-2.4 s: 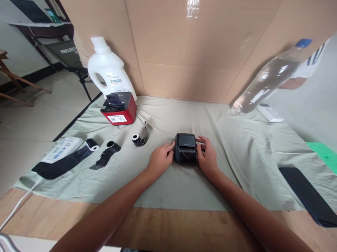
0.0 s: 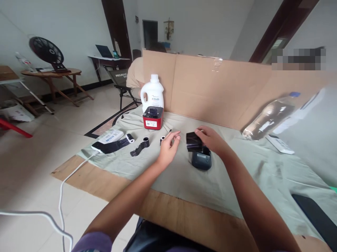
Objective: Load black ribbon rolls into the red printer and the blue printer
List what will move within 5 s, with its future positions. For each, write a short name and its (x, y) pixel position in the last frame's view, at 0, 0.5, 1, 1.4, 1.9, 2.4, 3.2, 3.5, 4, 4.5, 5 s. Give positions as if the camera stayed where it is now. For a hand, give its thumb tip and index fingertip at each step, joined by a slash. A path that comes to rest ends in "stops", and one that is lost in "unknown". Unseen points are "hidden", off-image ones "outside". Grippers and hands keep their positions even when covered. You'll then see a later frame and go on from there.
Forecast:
black ribbon roll: (194, 141) (153, 157) (151, 137) (154, 144) (156, 147) stops
black ribbon roll: (145, 143) (145, 143) (145, 143) (145, 143) (145, 143) (144, 141) (194, 144) (201, 150) (202, 149) (200, 151) (202, 152)
left hand: (179, 138)/(181, 133) (158, 159)/(155, 156) (155, 141)/(150, 131) (157, 146)/(155, 140) (155, 146)/(146, 139) (149, 139)/(146, 141) (195, 151)/(191, 159) (199, 160)/(194, 170) (200, 163)/(198, 163) (199, 165)/(203, 154) (201, 164)/(203, 160)
right hand: (195, 130)/(196, 135) (170, 141)/(171, 140) (182, 134)/(181, 133) (182, 135)/(181, 134) (185, 134)/(184, 132) (189, 130)/(187, 130) (200, 140)/(193, 137) (207, 148)/(200, 145) (207, 148)/(202, 145) (204, 146)/(202, 145) (207, 148)/(203, 143)

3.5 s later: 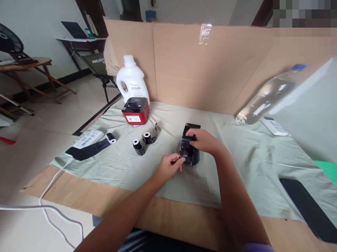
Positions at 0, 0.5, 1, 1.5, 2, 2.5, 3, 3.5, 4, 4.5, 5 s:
dark blue portable printer: (192, 150) (192, 150) (190, 150) (190, 149) (190, 149) (190, 148) (252, 134) (255, 137) stops
red printer with black lid: (136, 111) (136, 111) (136, 111) (136, 111) (136, 111) (136, 111) (136, 111) (136, 111) (136, 111) (134, 111) (186, 131)
left hand: (184, 158)/(179, 168) (186, 160)/(185, 159) (186, 161)/(190, 149) (187, 160)/(190, 155) (186, 161)/(190, 156) (192, 160)/(186, 141) (255, 144)/(245, 129) (253, 146)/(244, 130) (118, 108)/(116, 107) (123, 110)/(124, 106) (174, 135)/(171, 124)
right hand: (194, 142)/(186, 139) (195, 141)/(190, 138) (192, 139)/(191, 138) (195, 141)/(191, 136) (191, 146)/(189, 137) (203, 146)/(197, 142) (260, 136)/(260, 132) (258, 138)/(271, 136) (165, 119)/(165, 115) (134, 119)/(147, 104) (187, 145)/(203, 126)

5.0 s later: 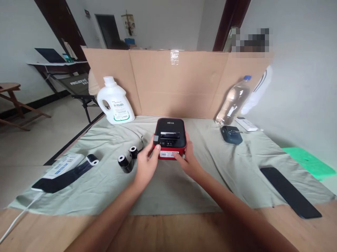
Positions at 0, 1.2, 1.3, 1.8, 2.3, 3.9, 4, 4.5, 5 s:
red printer with black lid: (170, 139) (178, 149) (178, 150) (179, 150) (177, 151) (176, 148) (177, 149) (175, 149) (179, 145)
black ribbon roll: hidden hidden hidden hidden (178, 150) (100, 141) (98, 147) (104, 153) (108, 154)
left hand: (158, 144)/(155, 134) (168, 159)/(164, 147) (168, 160)/(165, 148) (163, 155)/(167, 151) (164, 157)/(167, 150) (164, 156)/(167, 148) (164, 157)/(167, 148) (163, 157)/(167, 148) (164, 161)/(168, 156)
right hand: (173, 151)/(185, 131) (184, 162)/(192, 146) (184, 163)/(192, 146) (183, 163)/(191, 145) (191, 156)/(190, 144) (105, 143)/(106, 139) (106, 147)/(105, 143) (102, 151)/(110, 142) unknown

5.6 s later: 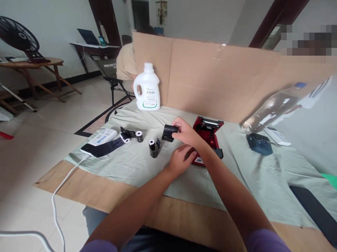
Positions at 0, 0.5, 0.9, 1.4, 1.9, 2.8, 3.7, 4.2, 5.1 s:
red printer with black lid: (208, 145) (206, 152) (210, 145) (210, 146) (209, 146) (206, 147) (186, 124) (151, 113) (153, 114)
black ribbon roll: (170, 132) (209, 133) (213, 143) (205, 144) (211, 147) hidden hidden hidden hidden
left hand: (194, 152)/(196, 147) (192, 151)/(189, 146) (202, 165)/(206, 159) (197, 161)/(208, 156) (202, 161)/(215, 160) (196, 152)/(197, 138) (174, 126)/(176, 129) (142, 111)/(143, 114) (193, 171)/(201, 161)
right hand: (174, 135)/(173, 127) (214, 132)/(206, 125) (215, 143)/(206, 141) (209, 144)/(200, 139) (223, 122)/(220, 126) (218, 146)/(219, 134) (189, 136)/(195, 118) (153, 120)/(156, 108) (255, 143)/(261, 140)

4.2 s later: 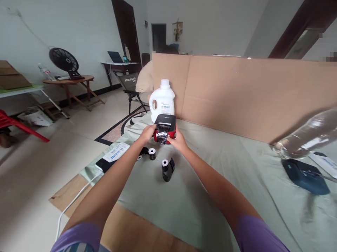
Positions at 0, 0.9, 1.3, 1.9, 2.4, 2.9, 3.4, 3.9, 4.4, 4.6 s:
dark blue portable printer: (305, 176) (304, 175) (300, 175) (266, 175) (228, 175) (226, 179) stops
left hand: (157, 127)/(157, 130) (214, 208)/(224, 195) (216, 219)/(225, 201) (216, 221)/(224, 201) (216, 220)/(221, 200) (211, 175)/(210, 172) (218, 171)/(216, 173) stops
right hand: (166, 137)/(170, 124) (300, 177)/(309, 172) (294, 180)/(324, 187) (261, 180)/(286, 182) (222, 181)/(241, 183) (226, 198)/(240, 179) stops

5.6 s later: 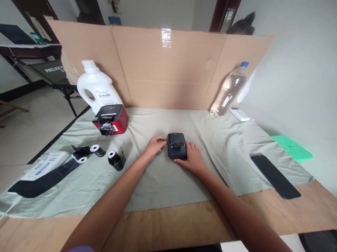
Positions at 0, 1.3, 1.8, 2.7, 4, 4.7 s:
black ribbon roll: (116, 160) (116, 160) (116, 160) (116, 160) (116, 160) (131, 161)
black ribbon roll: hidden hidden (177, 138) (178, 138) (68, 178) (57, 183)
left hand: (166, 142)/(167, 142) (165, 143)/(169, 140) (167, 138)/(169, 131) (178, 140)/(180, 138) (76, 173)/(73, 166) (130, 163)/(133, 153)
right hand: (174, 159)/(184, 141) (175, 158)/(185, 140) (176, 155)/(185, 140) (176, 156)/(184, 140) (177, 155)/(185, 140) (179, 156)/(189, 130)

